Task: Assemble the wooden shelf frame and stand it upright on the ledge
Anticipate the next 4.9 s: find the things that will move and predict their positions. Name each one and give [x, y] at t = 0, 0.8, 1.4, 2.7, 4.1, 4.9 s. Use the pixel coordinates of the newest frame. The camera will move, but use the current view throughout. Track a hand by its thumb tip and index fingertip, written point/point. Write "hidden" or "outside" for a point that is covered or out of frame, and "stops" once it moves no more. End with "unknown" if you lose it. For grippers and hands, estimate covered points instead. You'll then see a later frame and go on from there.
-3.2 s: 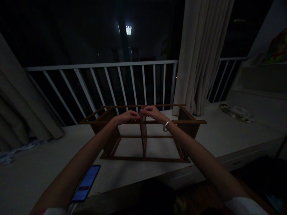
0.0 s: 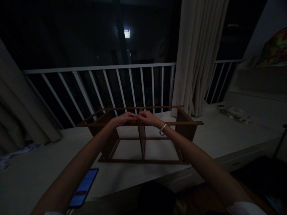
right hand: [137, 116]/[141, 121] [138, 114]/[139, 116] [140, 114]/[140, 114] [138, 118]/[134, 114] [137, 117]/[133, 116] [139, 116]/[140, 117]

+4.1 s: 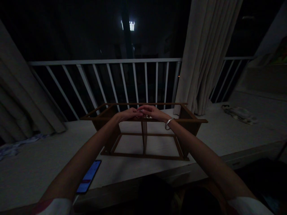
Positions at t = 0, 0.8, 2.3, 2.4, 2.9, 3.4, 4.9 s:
left hand: [142, 115]/[141, 119] [142, 109]/[142, 117] [142, 118]/[142, 118] stops
right hand: [143, 111]/[138, 110] [144, 111]/[145, 112] [143, 110]/[145, 112] [143, 110]/[145, 112] [144, 111]/[145, 112] [143, 111]/[145, 114] [141, 113]/[141, 113]

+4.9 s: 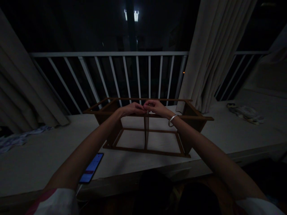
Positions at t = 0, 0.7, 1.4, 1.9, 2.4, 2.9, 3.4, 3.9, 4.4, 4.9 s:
small metal hex key: [146, 109] [141, 108] [136, 108] [138, 110] [140, 110] stops
left hand: [144, 113]/[146, 113] [143, 114]/[142, 114] [140, 115]/[142, 114] [139, 115]/[141, 114] [140, 113]/[142, 113] [139, 113]/[140, 113] [139, 113]/[141, 113] [138, 113]/[141, 113] [139, 113]/[141, 113] [141, 113]/[139, 115]
right hand: [145, 107]/[145, 107] [143, 107]/[142, 109] [138, 107]/[138, 109] [138, 111]/[139, 112] [142, 110]/[143, 112] [142, 114]/[143, 115] [143, 114]/[143, 115] [142, 116]/[142, 114] [141, 116]/[143, 113] [148, 115]/[147, 115]

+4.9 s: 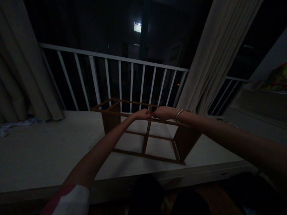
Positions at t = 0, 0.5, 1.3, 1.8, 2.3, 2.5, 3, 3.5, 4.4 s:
small metal hex key: [151, 115] [151, 114] [152, 116] [153, 115] [153, 114] [154, 114] [158, 111] stops
left hand: [151, 117]/[148, 118] [151, 116]/[148, 119] [152, 119]/[150, 119] [152, 117]/[150, 119] [152, 117]/[152, 119] [153, 117]/[152, 119] [156, 116]/[152, 117] [156, 116]/[156, 117] [153, 116]/[155, 117]
right hand: [159, 118]/[157, 118] [157, 118]/[155, 118] [152, 118]/[153, 120] [153, 117]/[157, 121] [153, 114]/[156, 119] [153, 115]/[155, 120] [160, 107]/[157, 112] [157, 111]/[156, 115] [156, 111]/[156, 116]

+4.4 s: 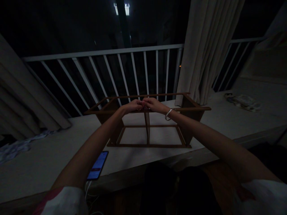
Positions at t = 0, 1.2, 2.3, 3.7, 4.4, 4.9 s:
left hand: [142, 109]/[146, 109] [145, 110]/[146, 108] [143, 101]/[146, 101] [144, 103]/[146, 101] [136, 99]/[143, 99] [145, 101]/[146, 103]

